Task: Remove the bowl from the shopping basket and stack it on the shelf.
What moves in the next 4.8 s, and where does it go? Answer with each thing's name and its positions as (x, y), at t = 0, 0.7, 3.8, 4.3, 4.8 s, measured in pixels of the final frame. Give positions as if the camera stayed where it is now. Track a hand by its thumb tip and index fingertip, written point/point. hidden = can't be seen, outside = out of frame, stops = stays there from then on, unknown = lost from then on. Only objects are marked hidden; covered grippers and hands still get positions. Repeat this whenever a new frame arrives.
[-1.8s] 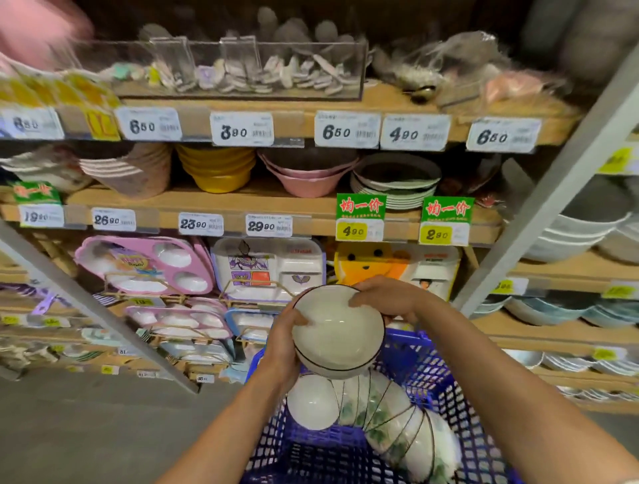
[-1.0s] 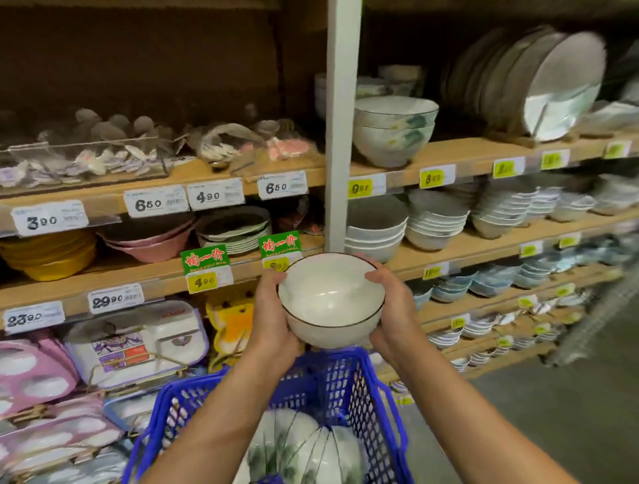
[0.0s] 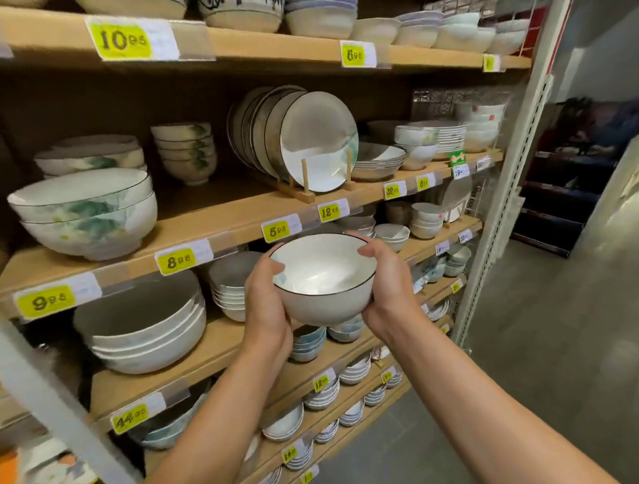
white bowl with green leaf pattern: (323, 278) (227, 180) (185, 116) (188, 115) (192, 115)
left hand: (282, 266)/(298, 246) (216, 180)/(194, 172) (153, 109)/(153, 118) (155, 108)/(150, 115) (155, 98)/(160, 105)
right hand: (361, 252)/(343, 234) (255, 168)/(246, 155) unknown

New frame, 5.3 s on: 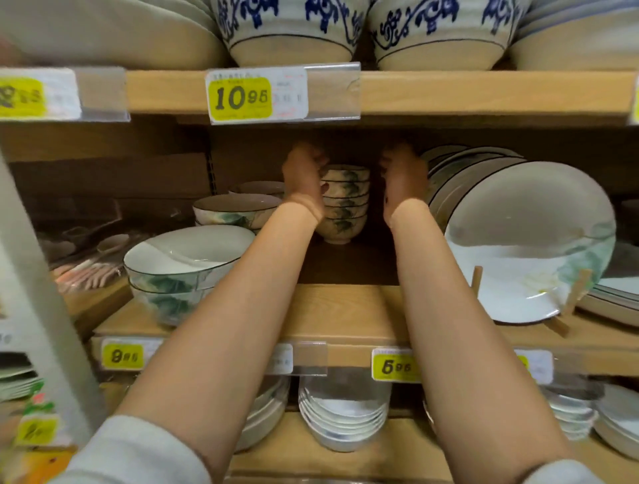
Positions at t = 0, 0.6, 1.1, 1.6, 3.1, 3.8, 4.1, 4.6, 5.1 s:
left hand: (310, 149)/(326, 146) (177, 385)/(220, 350) unknown
right hand: (395, 151)/(380, 153) (346, 330)/(321, 327) outside outside outside outside outside outside unknown

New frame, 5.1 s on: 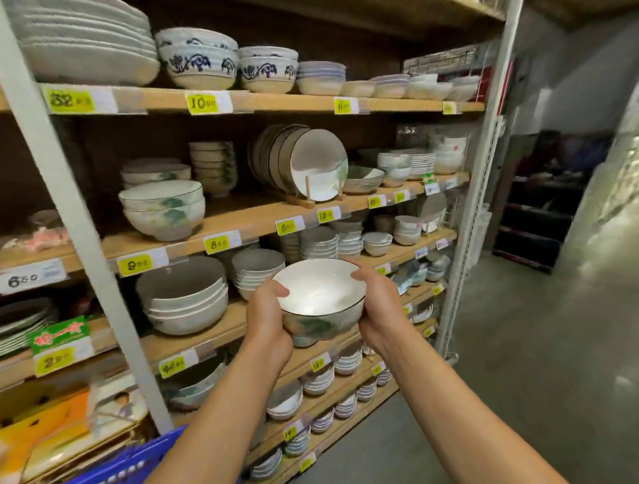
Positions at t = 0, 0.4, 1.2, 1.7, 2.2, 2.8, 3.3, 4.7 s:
white bowl with green leaf pattern: (319, 299) (317, 240) (255, 187) (245, 185) (235, 189) (232, 189) (232, 188) hidden
left hand: (289, 296)/(296, 278) (293, 239)/(296, 228) (235, 187)/(231, 178) (225, 183)/(218, 182) (210, 185)/(206, 190) (206, 186)/(199, 188) (205, 186)/(202, 191) outside
right hand: (353, 277)/(340, 259) (342, 227)/(332, 215) (268, 180)/(271, 172) (252, 182)/(251, 182) (246, 184)/(241, 182) (244, 184)/(239, 178) (243, 180)/(239, 180) (118, 438)/(106, 450)

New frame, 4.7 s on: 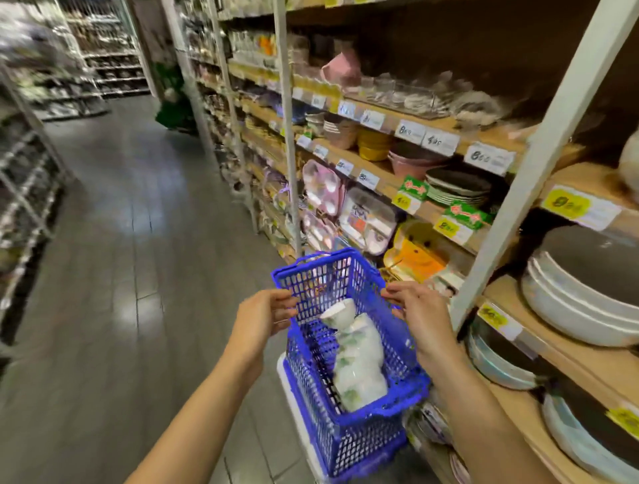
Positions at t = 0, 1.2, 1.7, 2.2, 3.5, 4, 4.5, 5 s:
white bowl with green leaf pattern: (338, 313) (338, 313) (337, 313) (341, 299) (428, 254) outside outside outside
left hand: (278, 298)/(295, 296) (325, 284)/(330, 287) unknown
right hand: (398, 294)/(386, 290) (357, 287)/(352, 296) (348, 307)/(353, 305) (358, 294)/(364, 289) (472, 262)/(498, 250) outside outside outside

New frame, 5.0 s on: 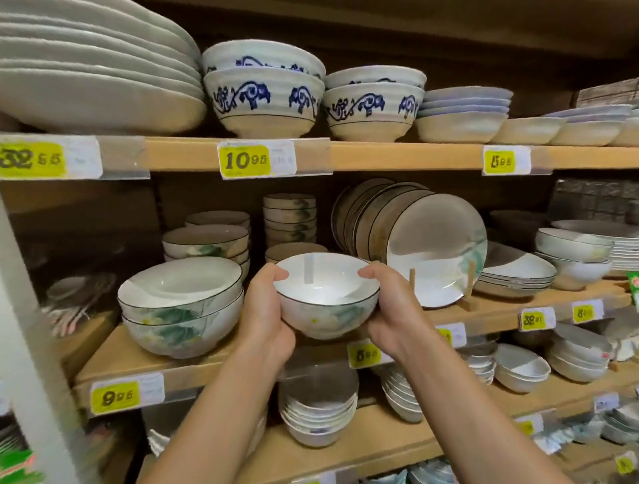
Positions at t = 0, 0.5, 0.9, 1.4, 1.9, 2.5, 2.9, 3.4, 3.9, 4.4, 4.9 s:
white bowl with green leaf pattern: (326, 294) (301, 236) (300, 236) (297, 250) stops
left hand: (290, 277)/(303, 264) (267, 222)/(272, 221) (265, 218)/(268, 216) (255, 234)/(259, 237) (260, 252)/(256, 251) (276, 239)/(287, 241) (218, 308)/(244, 294) outside unknown
right hand: (356, 278)/(344, 266) (322, 221)/(321, 223) (325, 210)/(312, 216) (326, 223)/(313, 230) (324, 226)/(313, 230) (331, 234)/(318, 246) (330, 276)/(314, 271) outside unknown

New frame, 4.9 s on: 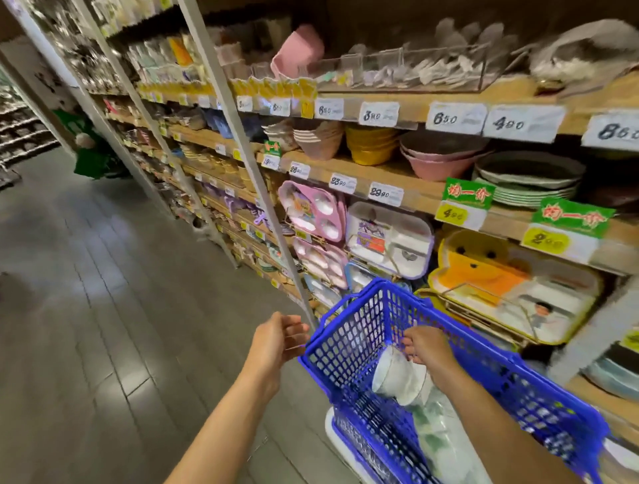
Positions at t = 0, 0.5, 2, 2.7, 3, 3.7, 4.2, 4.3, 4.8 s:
white bowl with green leaf pattern: (390, 371) (389, 372) (440, 294) outside hidden hidden hidden hidden hidden
left hand: (281, 321)/(302, 322) (368, 326)/(370, 337) (404, 260)/(419, 255) outside unknown
right hand: (406, 336)/(403, 341) (398, 352)/(410, 354) (450, 286)/(443, 278) unknown

